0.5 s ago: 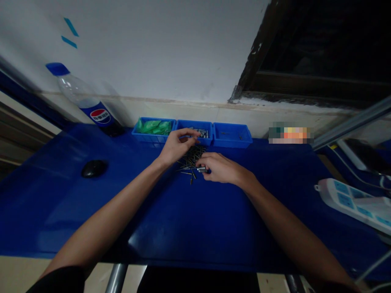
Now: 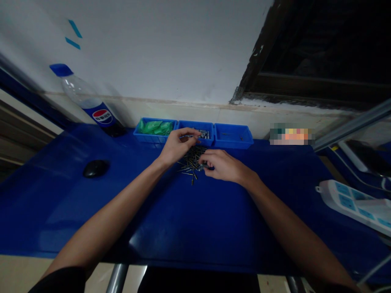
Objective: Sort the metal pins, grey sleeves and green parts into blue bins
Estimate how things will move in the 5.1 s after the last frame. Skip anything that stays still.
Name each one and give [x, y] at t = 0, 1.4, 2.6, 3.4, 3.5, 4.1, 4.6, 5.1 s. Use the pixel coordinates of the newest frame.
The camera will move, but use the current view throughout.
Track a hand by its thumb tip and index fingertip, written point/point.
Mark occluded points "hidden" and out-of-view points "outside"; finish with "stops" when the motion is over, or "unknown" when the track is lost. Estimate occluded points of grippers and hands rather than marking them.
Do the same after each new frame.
grey sleeve: [205, 164] hidden [207, 148] hidden hidden hidden hidden hidden
pile of metal pins: [191, 163] [191, 163] [191, 163] [191, 163] [191, 163] [196, 161] [207, 157] [202, 159]
left hand: [198, 138]/[201, 135] [198, 138]/[200, 136] [205, 149]/[209, 147] [198, 135]/[200, 133] [198, 141]/[200, 140] [202, 184]/[196, 146] [211, 166]/[209, 151] [198, 166]/[196, 156]
right hand: [207, 168]/[202, 168] [201, 175]/[198, 176] [210, 153]/[213, 149] [210, 149]/[208, 142] [209, 156]/[207, 149] [205, 165]/[206, 156] [208, 162]/[210, 157] [209, 161]/[209, 159]

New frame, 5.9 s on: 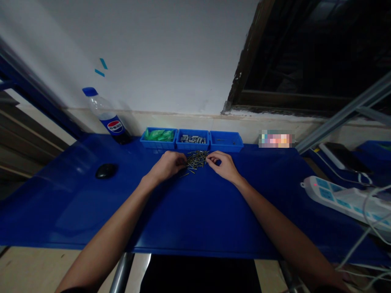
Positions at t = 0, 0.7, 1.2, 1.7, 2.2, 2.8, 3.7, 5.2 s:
left hand: [185, 166]/[187, 164] [197, 162]/[194, 157] [199, 166]/[198, 161] [183, 171]/[186, 170] unknown
right hand: [208, 160]/[206, 161] [203, 164]/[202, 159] [201, 166]/[201, 162] [216, 149]/[219, 141] [210, 156]/[210, 152] [210, 156]/[210, 152] [200, 166]/[200, 161] [209, 156]/[209, 152]

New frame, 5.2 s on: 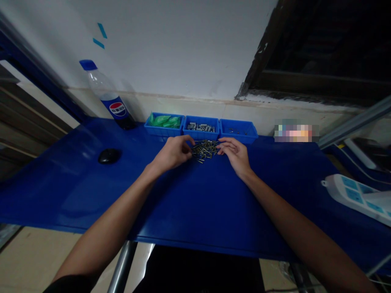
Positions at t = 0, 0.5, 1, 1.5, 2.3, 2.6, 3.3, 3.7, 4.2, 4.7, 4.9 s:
left hand: [190, 155]/[196, 148] [206, 150]/[202, 144] [193, 157]/[198, 155] [193, 154]/[195, 157] [208, 149]/[204, 147] [203, 153]/[203, 150] [193, 156]/[199, 153] [192, 154]/[200, 148] [201, 152]/[207, 147] [203, 155]/[207, 149] [204, 160]/[205, 156]
right hand: [220, 146]/[219, 142] [211, 152]/[212, 149] [226, 141]/[230, 127] [223, 145]/[223, 137] [211, 154]/[211, 150] [217, 147]/[216, 144] [224, 145]/[223, 135] [223, 146]/[223, 138] [214, 152]/[214, 147] [212, 154]/[213, 151] [224, 143]/[225, 137]

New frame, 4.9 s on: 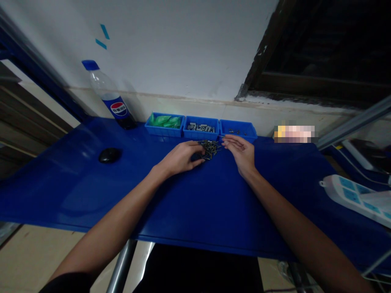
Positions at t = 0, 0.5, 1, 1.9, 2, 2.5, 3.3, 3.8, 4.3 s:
metal pin: hidden hidden hidden hidden hidden hidden hidden [209, 151] [216, 147]
left hand: [203, 160]/[204, 155] [197, 160]/[201, 161] [199, 152]/[206, 149] [208, 151]/[209, 147] [208, 151]/[209, 147] [198, 158]/[201, 154] [194, 152]/[201, 153] [208, 152]/[205, 151] [206, 155]/[205, 153]
right hand: [223, 143]/[224, 137] [225, 143]/[225, 136] [224, 144]/[224, 138] [214, 151]/[214, 150] [214, 151]/[214, 150] [228, 140]/[228, 130] [225, 143]/[225, 136] [214, 152]/[213, 149] [218, 148]/[219, 144]

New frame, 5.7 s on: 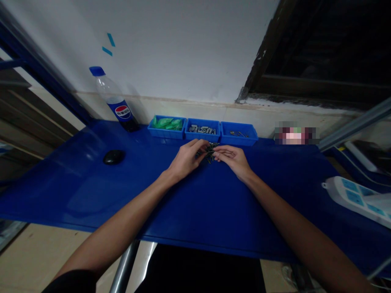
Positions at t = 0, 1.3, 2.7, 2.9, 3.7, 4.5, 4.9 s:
left hand: [205, 153]/[209, 148] [196, 156]/[201, 151] [196, 158]/[199, 153] unknown
right hand: [214, 154]/[214, 150] [224, 145]/[223, 142] [227, 145]/[231, 135] [226, 146]/[230, 134] [213, 155]/[212, 151] [227, 145]/[229, 133] [226, 146]/[226, 136]

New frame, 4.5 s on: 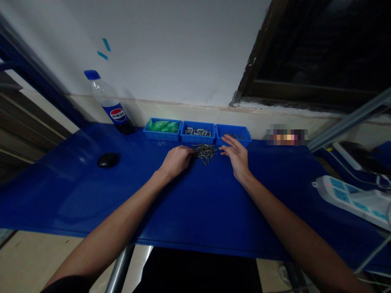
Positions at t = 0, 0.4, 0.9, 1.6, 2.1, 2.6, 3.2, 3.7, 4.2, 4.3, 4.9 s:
right hand: [222, 147]/[224, 135] [220, 148]/[220, 138] [209, 156]/[208, 151] [223, 146]/[223, 137] [222, 148]/[222, 137] [209, 156]/[208, 153] [222, 146]/[226, 135] [221, 148]/[221, 137] [210, 155]/[209, 149] [209, 157]/[208, 151] [212, 154]/[212, 150]

